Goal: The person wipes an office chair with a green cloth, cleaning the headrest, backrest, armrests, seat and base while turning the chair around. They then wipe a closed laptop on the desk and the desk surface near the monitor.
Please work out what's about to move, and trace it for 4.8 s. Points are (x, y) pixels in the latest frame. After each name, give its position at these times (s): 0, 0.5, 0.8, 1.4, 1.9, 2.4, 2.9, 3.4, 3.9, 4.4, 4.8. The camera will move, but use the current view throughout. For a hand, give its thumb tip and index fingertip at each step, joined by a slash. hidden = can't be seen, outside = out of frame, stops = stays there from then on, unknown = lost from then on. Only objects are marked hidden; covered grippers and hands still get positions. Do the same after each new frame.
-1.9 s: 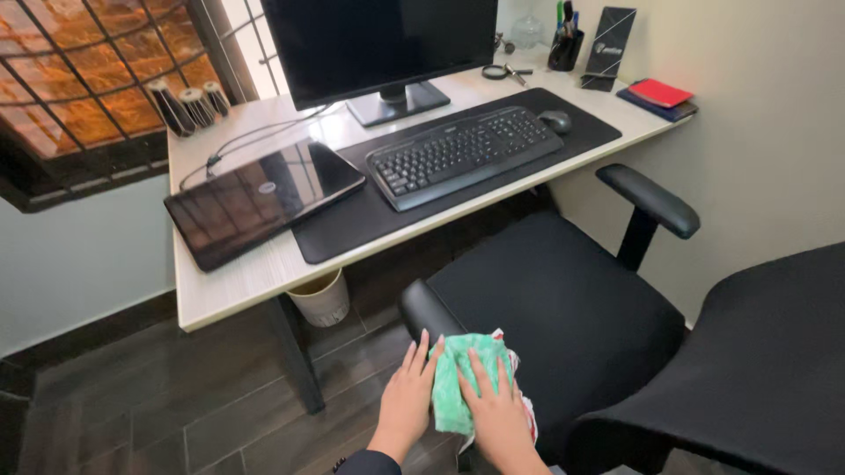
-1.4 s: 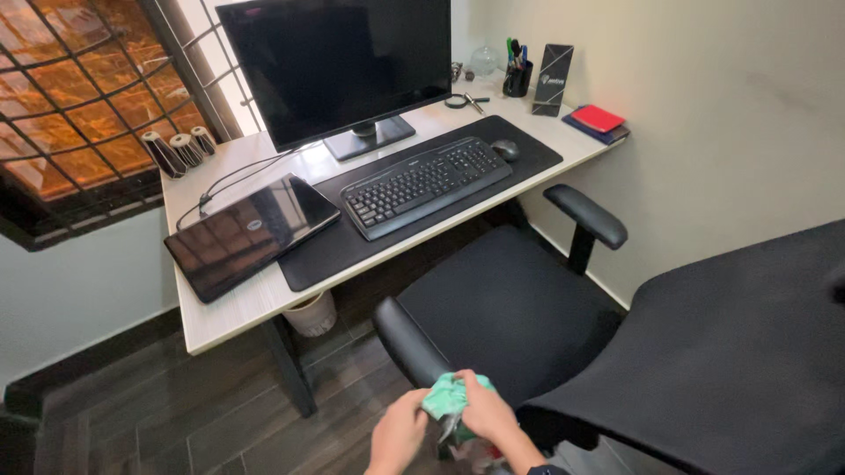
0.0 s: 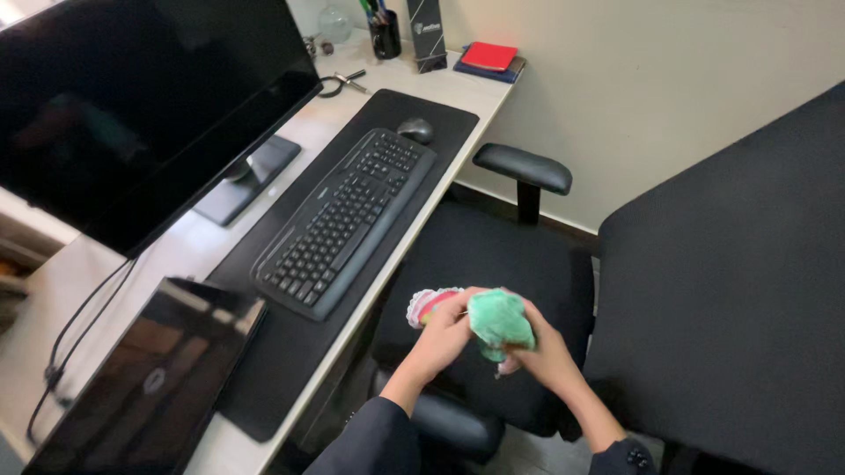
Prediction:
green cloth with red lace trim: (486, 321) (515, 264) (516, 281) (562, 255) (458, 259) (578, 286) (495, 317) (471, 346) (556, 359) (471, 343) (548, 339)
left hand: (481, 308)/(497, 295) (466, 299)/(455, 270) (473, 334)/(438, 284) (469, 352)/(442, 287) (457, 322)/(454, 303) (469, 369)/(444, 304) (470, 345)/(439, 297) (445, 322)/(434, 309) (445, 335)/(425, 319) stops
right hand: (503, 348)/(509, 294) (511, 284)/(523, 281) (500, 272)/(532, 257) (543, 252)/(560, 233) (434, 266)/(437, 249) (556, 281)/(573, 264) (479, 329)/(477, 304) (458, 368)/(452, 346) (533, 367)/(558, 346) (437, 371)/(453, 330) (519, 344)/(540, 324)

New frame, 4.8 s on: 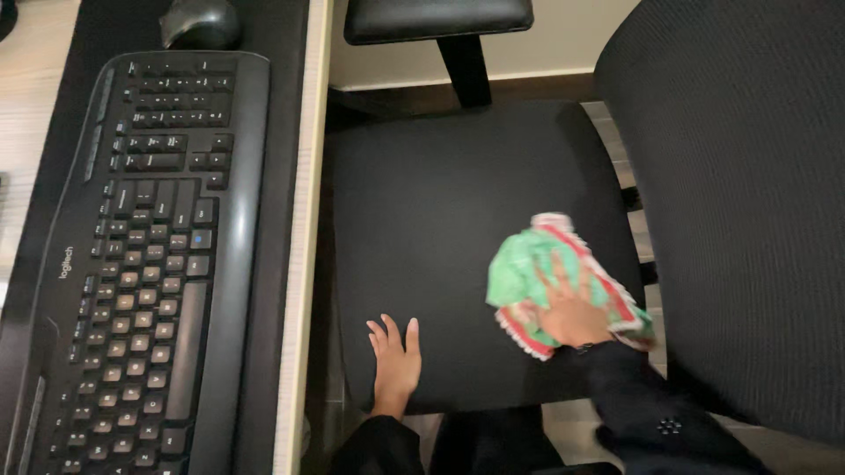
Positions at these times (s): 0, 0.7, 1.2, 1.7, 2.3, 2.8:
green cloth with red lace trim: (552, 284) (496, 321) (458, 328) (454, 349) (620, 296) outside
left hand: (414, 323)/(382, 317) (436, 336)/(413, 302) (460, 350)/(460, 331) (424, 348)/(456, 337) (625, 311)/(614, 280) outside
right hand: (516, 306)/(533, 263) (494, 305)/(484, 300) (493, 349)/(470, 312) (493, 419)/(504, 320) outside unknown

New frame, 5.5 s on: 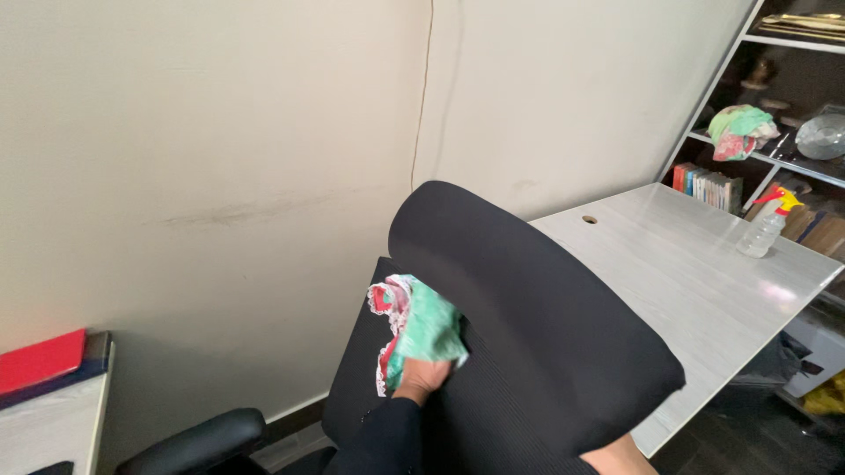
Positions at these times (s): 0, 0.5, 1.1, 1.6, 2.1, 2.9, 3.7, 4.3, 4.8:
green cloth with red lace trim: (417, 327) (387, 275) (422, 410) (580, 362) (501, 241) (530, 218) (548, 364) (531, 428) outside
left hand: (455, 338)/(448, 309) (412, 275)/(407, 264) (448, 409)/(446, 391) (611, 430)/(572, 338) (541, 248)/(522, 232) (567, 236)/(546, 202) (551, 308)/(562, 320) (538, 368)/(525, 379) outside

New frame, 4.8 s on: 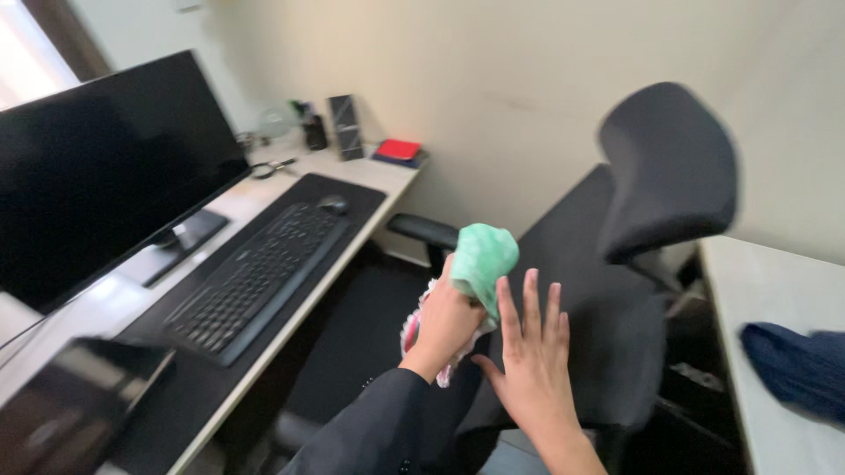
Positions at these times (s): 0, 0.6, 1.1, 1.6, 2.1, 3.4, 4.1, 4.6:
green cloth with red lace trim: (475, 274) (231, 410) outside outside (92, 407) outside outside outside
left hand: (484, 302)/(483, 273) (245, 409)/(225, 387) outside outside outside outside outside outside
right hand: (477, 358)/(504, 278) outside/(245, 357) outside outside (86, 410)/(103, 383) outside outside outside

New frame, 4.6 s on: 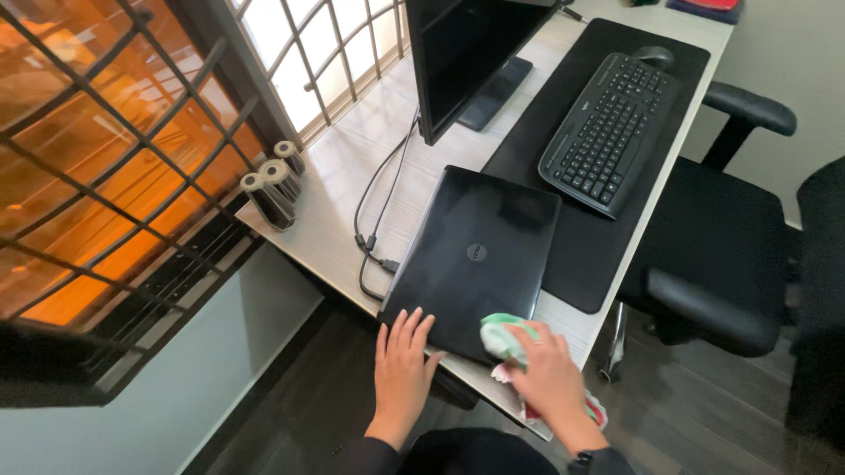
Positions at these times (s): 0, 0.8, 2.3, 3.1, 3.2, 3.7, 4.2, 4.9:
green cloth with red lace trim: (518, 351) (586, 396) (753, 365) (806, 389) (806, 415) (797, 412) (812, 414) (748, 376)
left hand: (444, 353)/(427, 317) (558, 395)/(569, 385) (813, 383)/(791, 354) (756, 385)/(754, 323) (723, 369)/(740, 331) (652, 401)/(646, 330) (788, 375)/(788, 383) (657, 307)/(633, 326)
right hand: (503, 367)/(505, 326) (641, 386)/(627, 361) (820, 435)/(816, 400) outside outside outside outside/(839, 317) outside

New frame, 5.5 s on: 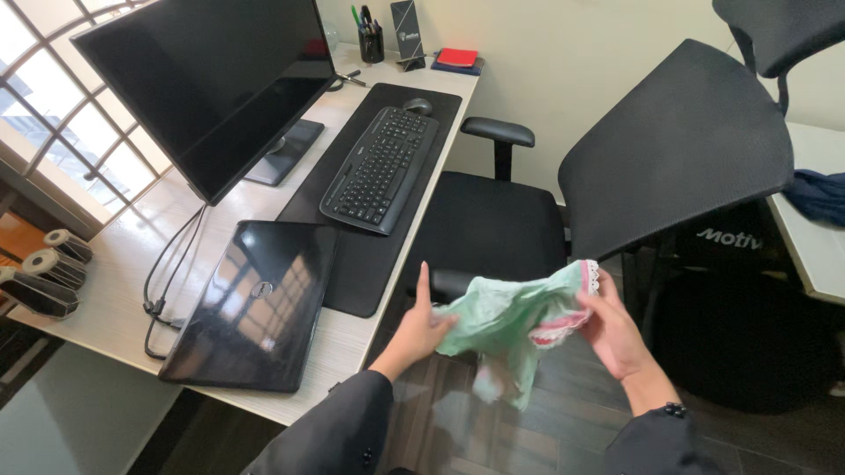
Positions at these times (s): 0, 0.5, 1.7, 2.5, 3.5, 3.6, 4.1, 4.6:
green cloth with red lace trim: (512, 321) (492, 311) (415, 273) (237, 285) (326, 303) (324, 304) (297, 312) (259, 296)
left hand: (455, 317)/(421, 264) (439, 282)/(435, 245) (324, 264)/(335, 262) (114, 277)/(113, 275) (276, 326)/(263, 305) (269, 331)/(246, 307) (230, 321)/(228, 310) (199, 347)/(197, 328)
right hand: (583, 294)/(583, 264) (581, 303)/(578, 270) (490, 164)/(486, 159) (241, 177)/(234, 173) (375, 271)/(393, 240) (370, 268)/(378, 235) (321, 237)/(314, 235) (324, 266)/(322, 255)

